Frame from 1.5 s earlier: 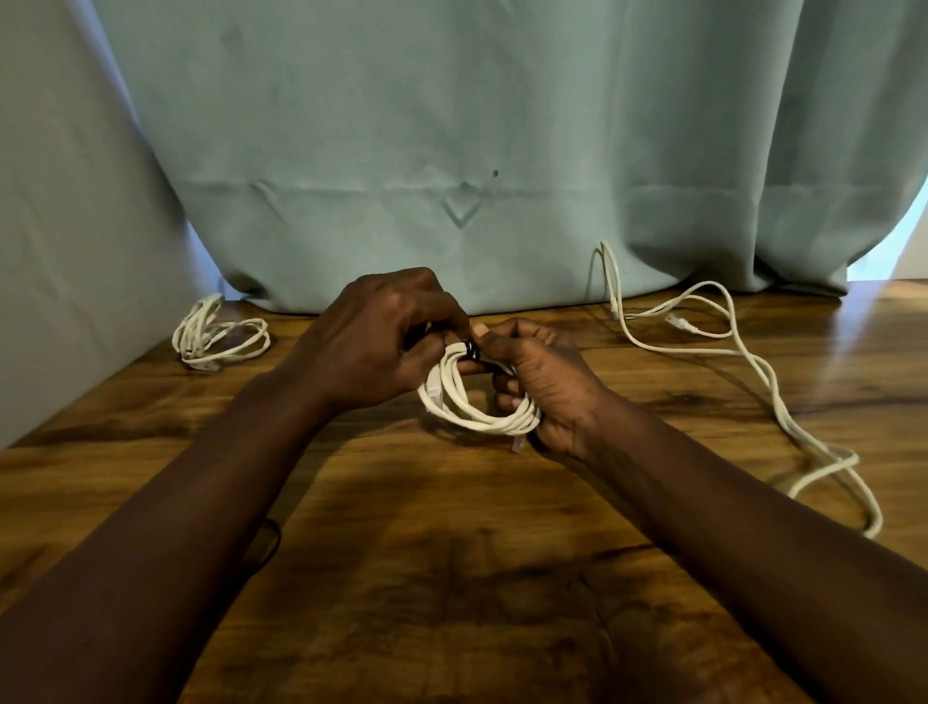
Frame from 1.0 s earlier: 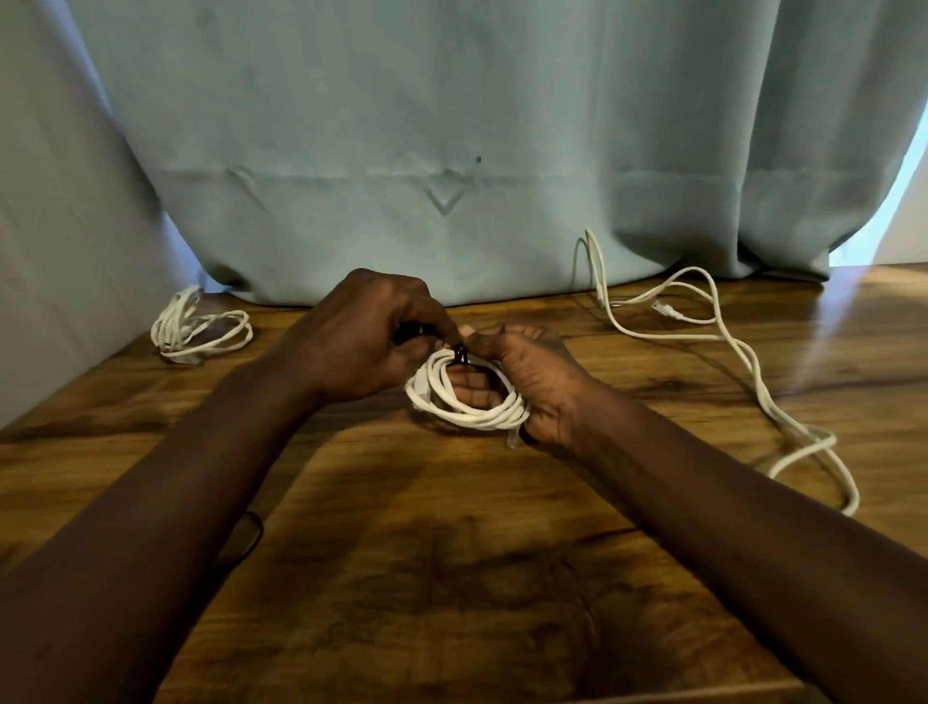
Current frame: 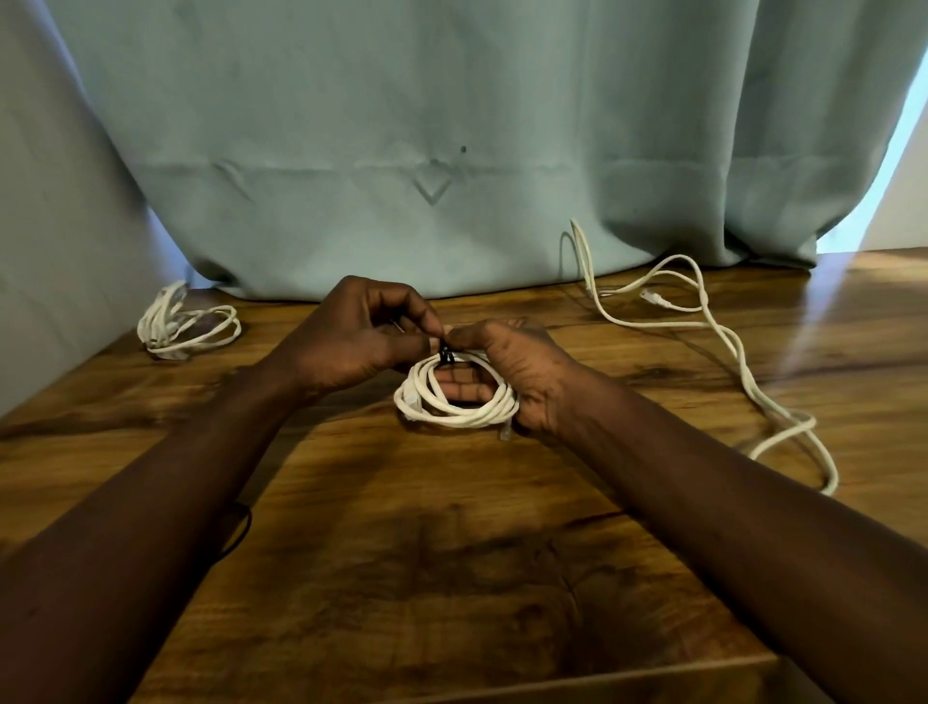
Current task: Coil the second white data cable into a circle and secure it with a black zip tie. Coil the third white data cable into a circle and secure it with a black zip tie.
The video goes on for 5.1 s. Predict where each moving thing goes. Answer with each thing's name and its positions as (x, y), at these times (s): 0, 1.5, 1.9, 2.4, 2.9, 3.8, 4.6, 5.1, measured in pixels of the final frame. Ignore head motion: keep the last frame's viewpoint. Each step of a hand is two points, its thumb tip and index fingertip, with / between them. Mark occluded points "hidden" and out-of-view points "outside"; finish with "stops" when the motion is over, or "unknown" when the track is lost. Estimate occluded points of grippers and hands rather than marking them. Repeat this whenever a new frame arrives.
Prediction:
white cable coil with black zip tie: (454, 393) (432, 412) (430, 414) (424, 386) (309, 328) stops
white data cable: (724, 334) (724, 334) (724, 334) (724, 334) (724, 334) (724, 332) (580, 348) (496, 336)
left hand: (430, 347)/(435, 335) (430, 338)/(432, 343) (427, 337)/(430, 335) (407, 356)/(411, 352) (285, 330)/(265, 341) (643, 409)/(629, 375) (591, 348)/(579, 278) (525, 332)/(508, 288)
right hand: (441, 346)/(438, 354) (445, 310)/(438, 290) (433, 312)/(420, 291) (462, 286)/(445, 312) (417, 299)/(412, 329) (728, 476)/(778, 443) (584, 310)/(585, 301) (586, 257)/(572, 276)

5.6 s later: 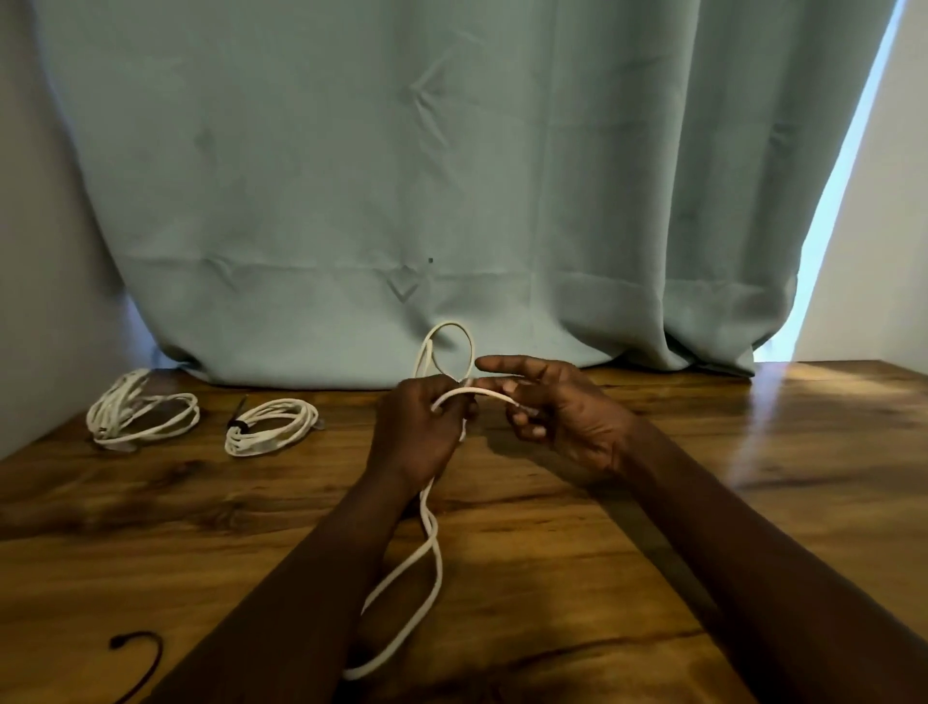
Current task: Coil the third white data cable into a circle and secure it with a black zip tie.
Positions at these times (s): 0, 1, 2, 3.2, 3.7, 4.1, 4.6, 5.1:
white data cable: (451, 398) (448, 393) (449, 461) (458, 386) (457, 397) (438, 369) (506, 440) (423, 488)
left hand: (470, 381)/(476, 405) (489, 418)/(521, 349) (465, 383)/(447, 388) (442, 421)/(460, 383) (464, 404)/(466, 408) (423, 358)/(417, 367) (517, 448)/(512, 439) (482, 411)/(482, 394)
right hand: (504, 393)/(478, 368) (577, 314)/(560, 308) (478, 365)/(479, 423) (542, 335)/(568, 372) (620, 362)/(629, 395) (563, 367)/(601, 392) (575, 347)/(572, 362) (478, 365)/(481, 433)

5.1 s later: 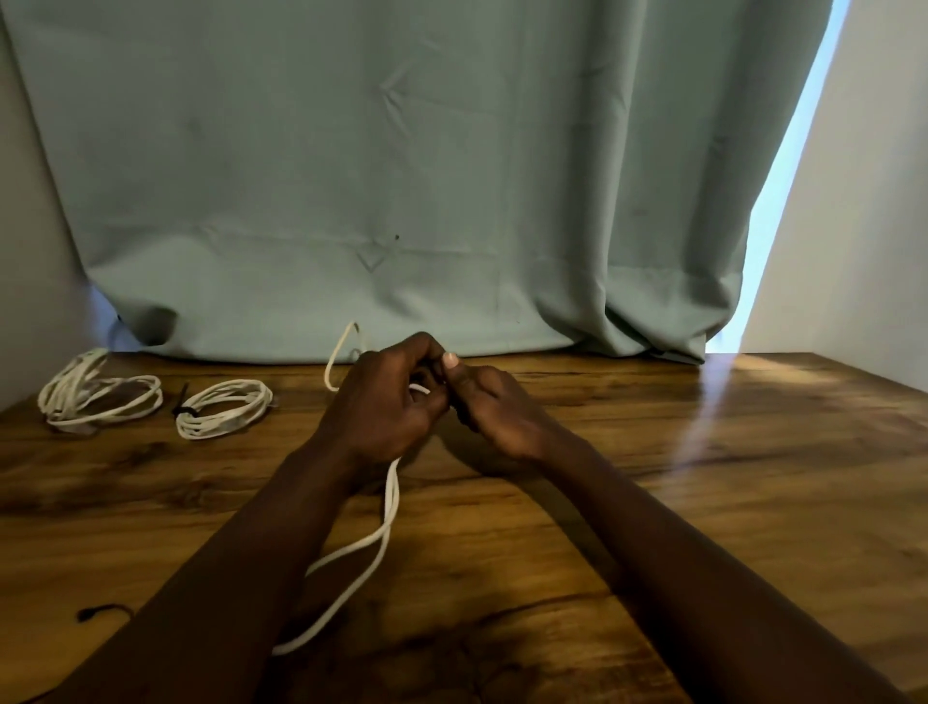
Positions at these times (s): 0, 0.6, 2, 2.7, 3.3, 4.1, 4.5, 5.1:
white data cable: (394, 467) (440, 423) (468, 386) (433, 361) (443, 448) (460, 381) (462, 399) (487, 342)
left hand: (452, 391)/(452, 375) (465, 369)/(472, 371) (439, 404)/(457, 385) (443, 366)/(461, 370) (438, 372)/(433, 391) (359, 404)/(357, 401) (434, 396)/(436, 316) (445, 325)/(473, 388)
right hand: (449, 347)/(451, 412) (474, 356)/(512, 387) (473, 350)/(477, 400) (425, 388)/(442, 371) (455, 371)/(459, 395) (560, 308)/(578, 353) (495, 337)/(515, 379) (561, 326)/(568, 363)

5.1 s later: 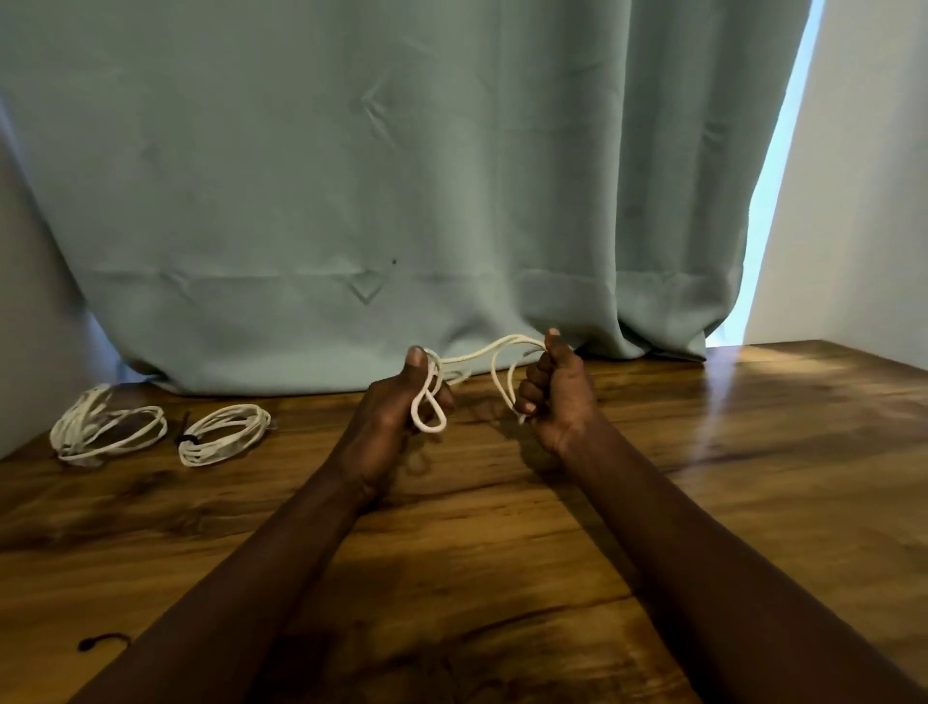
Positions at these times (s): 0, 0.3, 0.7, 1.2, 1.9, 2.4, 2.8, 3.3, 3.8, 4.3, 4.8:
white data cable: (471, 356) (465, 378) (484, 439) (514, 401) (499, 394) (496, 434) (510, 432) (522, 430) (509, 383) (482, 398) (473, 378)
left hand: (424, 343)/(459, 402) (450, 380)/(461, 407) (480, 446)/(462, 470) (487, 426)/(478, 411) (429, 361)/(439, 388) (415, 435)/(412, 420) (517, 478)/(518, 411) (521, 475)/(520, 455) (460, 388)/(474, 393) (405, 357)/(419, 369) (344, 401)/(348, 407)
right hand: (548, 334)/(554, 371) (503, 351)/(484, 391) (423, 406)/(431, 424) (499, 386)/(504, 391) (549, 351)/(550, 361) (539, 362)/(539, 370) (533, 370)/(530, 376) (537, 360)/(534, 370) (551, 358)/(548, 364) (513, 338)/(515, 396) (516, 334)/(531, 377)

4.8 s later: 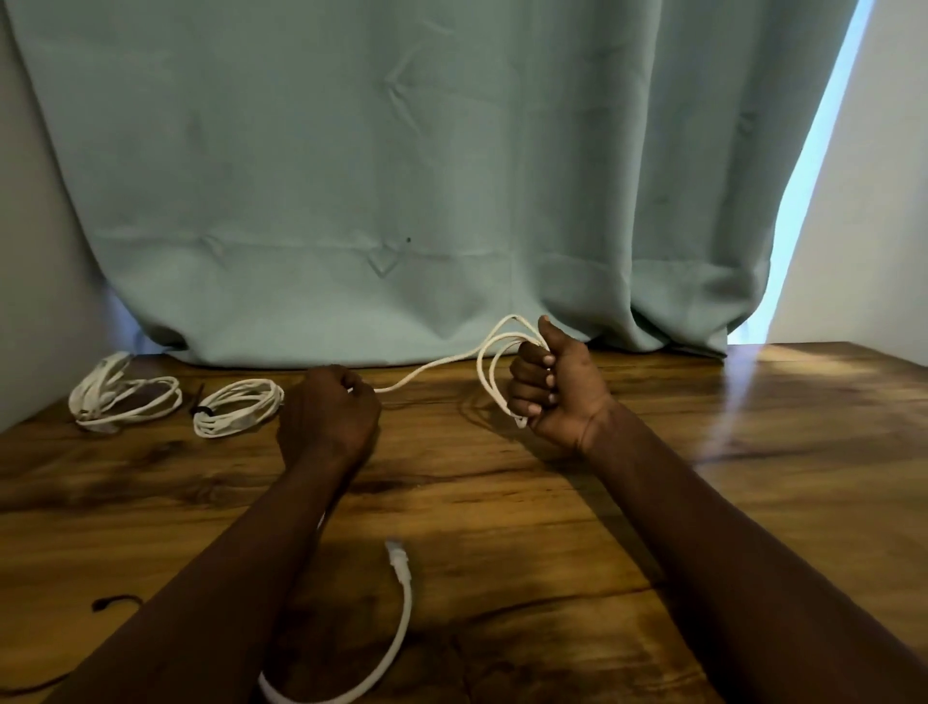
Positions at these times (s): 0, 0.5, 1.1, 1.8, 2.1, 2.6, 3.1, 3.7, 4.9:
white data cable: (490, 363) (523, 373) (474, 406) (451, 435) (472, 399) (479, 386) (497, 382) (459, 429) (454, 413)
left hand: (358, 380)/(362, 386) (438, 421)/(432, 416) (470, 380)/(468, 385) (472, 403)/(461, 388) (450, 383)/(459, 397) (401, 336)/(421, 367) (395, 377)/(383, 407) (450, 365)/(458, 353) (447, 343)/(470, 364)
right hand: (535, 320)/(550, 363) (593, 293)/(570, 329) (461, 338)/(437, 383) (450, 357)/(462, 405) (480, 342)/(507, 390) (503, 338)/(505, 374) (526, 329)/(534, 359) (467, 341)/(465, 380) (481, 330)/(509, 371)

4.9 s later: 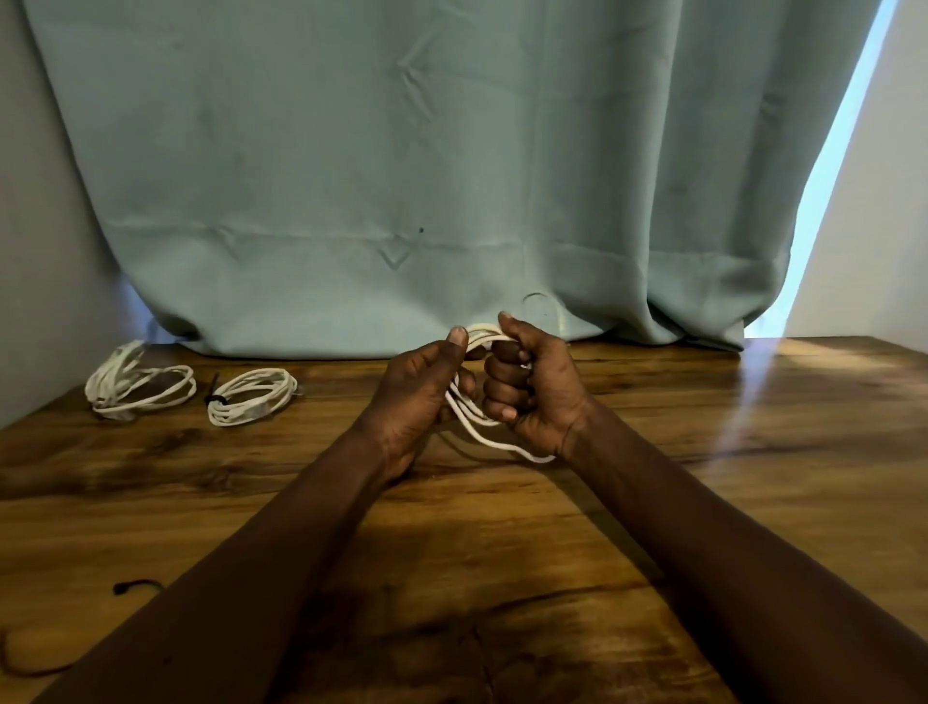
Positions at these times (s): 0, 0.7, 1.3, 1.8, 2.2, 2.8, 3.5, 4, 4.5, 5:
white data cable: (470, 404) (457, 428) (480, 367) (525, 335) (522, 396) (491, 364) (437, 410) (520, 350) (563, 390) (484, 387)
left hand: (463, 332)/(485, 354) (451, 330)/(451, 373) (470, 349)/(498, 365) (464, 376)/(472, 360) (512, 442)/(527, 398) (416, 350)/(433, 322) (379, 316)/(372, 313) (460, 360)/(466, 344) (505, 451)/(524, 438) (436, 354)/(470, 370)
right hand: (497, 320)/(527, 361) (469, 338)/(476, 379) (524, 324)/(530, 354) (586, 291)/(573, 323) (525, 289)/(516, 325) (501, 329)/(516, 392) (443, 350)/(483, 385) (564, 307)/(576, 334) (615, 296)/(591, 329) (485, 343)/(495, 385)

